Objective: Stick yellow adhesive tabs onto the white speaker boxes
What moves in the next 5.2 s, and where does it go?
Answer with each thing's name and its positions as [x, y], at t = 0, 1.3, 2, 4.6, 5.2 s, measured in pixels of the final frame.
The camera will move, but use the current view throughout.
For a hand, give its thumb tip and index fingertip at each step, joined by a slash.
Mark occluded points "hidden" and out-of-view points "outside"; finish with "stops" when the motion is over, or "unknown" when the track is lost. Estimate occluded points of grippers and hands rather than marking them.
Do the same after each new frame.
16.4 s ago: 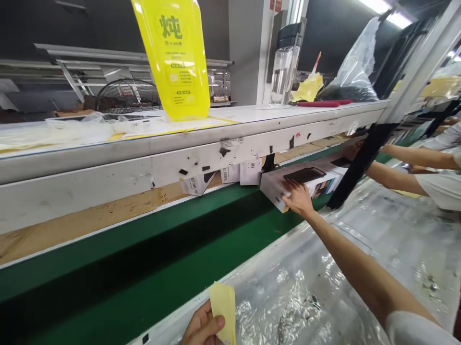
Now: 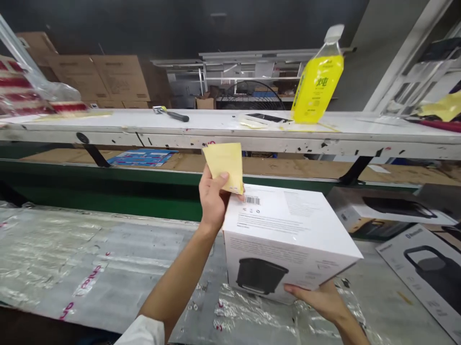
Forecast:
yellow adhesive tab sheet: [225, 167] [293, 143] [259, 167] hidden hidden
white speaker box: [281, 244] [289, 262] [267, 260] hidden hidden
white speaker box: hidden hidden hidden [348, 202] [282, 194]
left hand: [229, 170]/[227, 164] [285, 160]/[279, 144] [248, 172]/[249, 170] unknown
right hand: [282, 280]/[284, 267] [303, 171]/[300, 177] [240, 225]/[252, 230] [326, 200]/[332, 194] [251, 196]/[263, 186]

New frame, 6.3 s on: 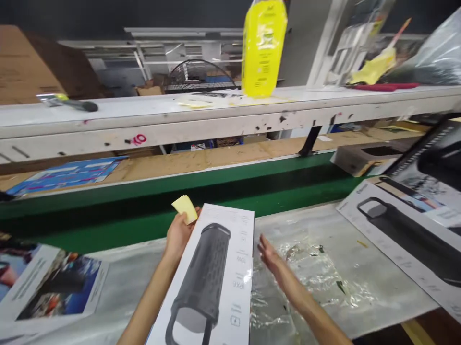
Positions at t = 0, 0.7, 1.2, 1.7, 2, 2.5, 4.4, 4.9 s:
yellow adhesive tab sheet: [185, 208] [179, 212] [215, 151] [210, 161] [229, 147] [202, 170] hidden hidden
white speaker box: [209, 278] [272, 245] outside outside outside [273, 339] [132, 245] [152, 232]
left hand: [189, 212]/[188, 213] [175, 215]/[179, 220] [213, 170]/[173, 115] [262, 209]/[255, 188] [238, 194]/[237, 182] [206, 179]/[214, 173] unknown
right hand: [268, 247]/[264, 232] [294, 275]/[290, 240] [437, 230]/[424, 234] [299, 199]/[284, 206] [283, 203]/[274, 218] [198, 279]/[211, 305] [173, 289]/[215, 205] unknown

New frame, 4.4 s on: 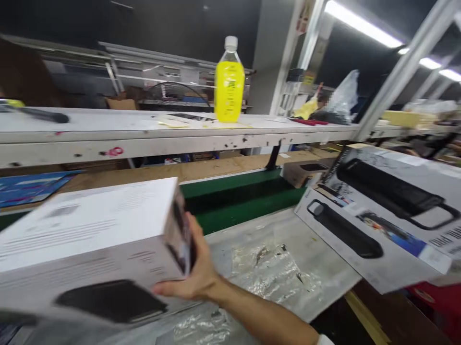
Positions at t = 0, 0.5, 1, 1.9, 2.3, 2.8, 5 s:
yellow adhesive tab sheet: hidden hidden [216, 269] [192, 243] [191, 244] [192, 245] [180, 238]
white speaker box: [97, 259] [120, 246] [134, 239] stops
white speaker box: [304, 173] [304, 173] [304, 173] [304, 173] [291, 169] [286, 172] [164, 189]

